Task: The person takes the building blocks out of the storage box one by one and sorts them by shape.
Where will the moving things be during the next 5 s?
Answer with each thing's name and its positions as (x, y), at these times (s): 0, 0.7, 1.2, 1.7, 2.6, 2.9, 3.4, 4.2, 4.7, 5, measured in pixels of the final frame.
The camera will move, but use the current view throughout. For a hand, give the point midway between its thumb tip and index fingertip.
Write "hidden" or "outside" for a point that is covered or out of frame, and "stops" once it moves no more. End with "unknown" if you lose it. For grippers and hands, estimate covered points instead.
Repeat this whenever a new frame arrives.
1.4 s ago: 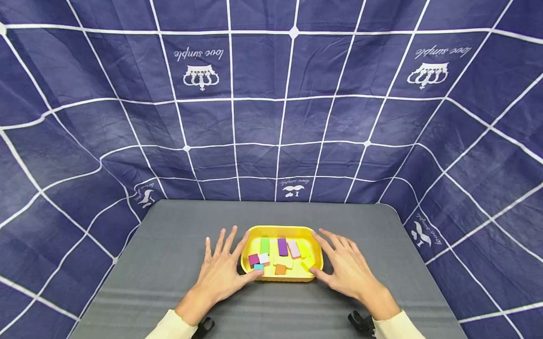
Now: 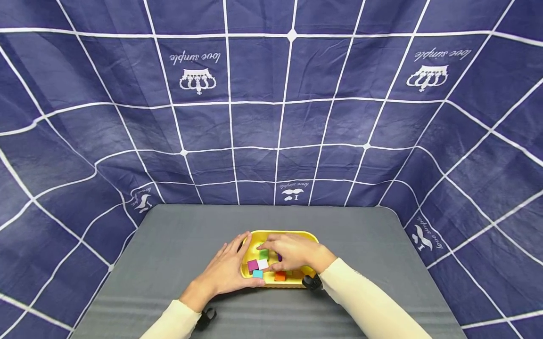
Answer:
light pink cube: (262, 264) (263, 266) (266, 261) (283, 247) (322, 234) (328, 238) stops
right hand: (260, 264) (258, 272) (262, 268) (278, 253) (319, 237) (326, 240) (329, 246) (318, 239) (307, 243) (299, 247)

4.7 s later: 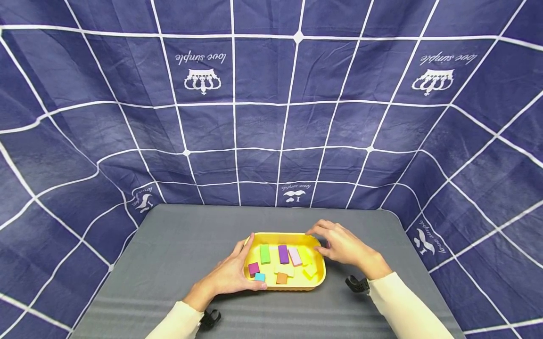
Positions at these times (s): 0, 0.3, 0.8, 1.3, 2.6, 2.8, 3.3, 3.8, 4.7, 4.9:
orange cube: (282, 279) (282, 279) (282, 279) (282, 279) (282, 277) (282, 271) (291, 256) (305, 247) (326, 238) (332, 238)
left hand: (257, 261) (257, 261) (258, 261) (258, 261) (254, 249) (254, 245) stops
right hand: (310, 245) (302, 249) (287, 263) (280, 280) (279, 282) (280, 275) (288, 262) (302, 253) (324, 243) (331, 242)

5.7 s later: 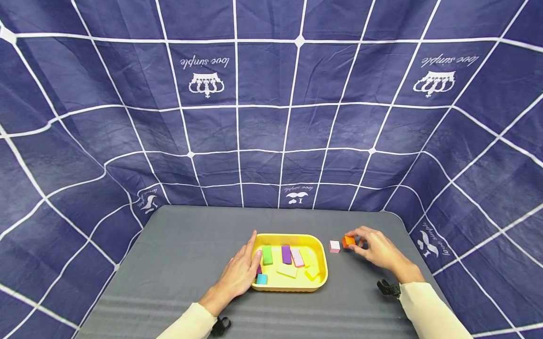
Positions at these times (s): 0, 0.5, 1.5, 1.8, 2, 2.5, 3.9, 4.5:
right hand: (348, 246) (346, 251) (346, 247) (342, 243) (337, 243) (322, 249) (304, 277) (304, 279)

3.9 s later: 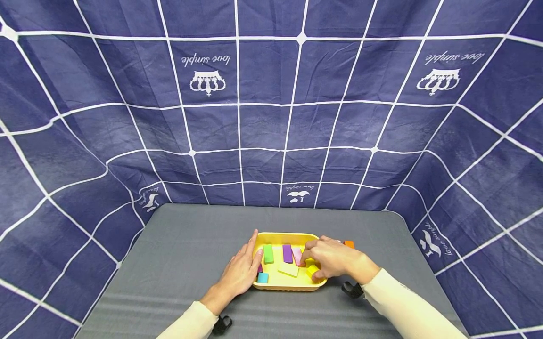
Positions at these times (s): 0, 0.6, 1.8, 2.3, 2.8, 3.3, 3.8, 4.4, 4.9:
yellow cube: (312, 271) (312, 272) (313, 262) (317, 256) (325, 250) (335, 245) (347, 242) (360, 241) (362, 245)
right hand: (305, 277) (305, 278) (311, 265) (314, 260) (324, 256) (334, 249) (347, 247) (359, 244) (362, 248)

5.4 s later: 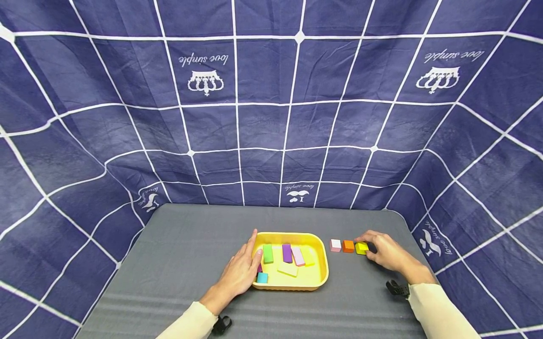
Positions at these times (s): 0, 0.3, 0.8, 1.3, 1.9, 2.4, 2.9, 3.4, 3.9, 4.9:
right hand: (360, 250) (359, 250) (359, 251) (359, 249) (354, 244) (343, 246) (325, 248) (308, 257) (293, 263) (264, 281)

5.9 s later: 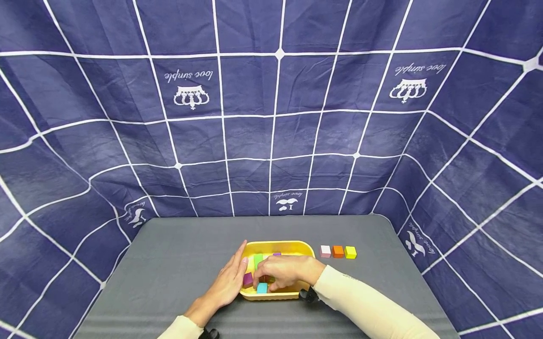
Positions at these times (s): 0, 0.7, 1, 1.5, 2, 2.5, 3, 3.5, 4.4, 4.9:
light blue cube: (262, 287) (265, 284) (267, 282) (273, 276) (285, 269) (297, 260) (309, 256) (320, 251) (341, 239) (352, 241)
right hand: (258, 296) (261, 291) (262, 288) (269, 283) (281, 274) (294, 265) (306, 260) (316, 255) (339, 244) (350, 244)

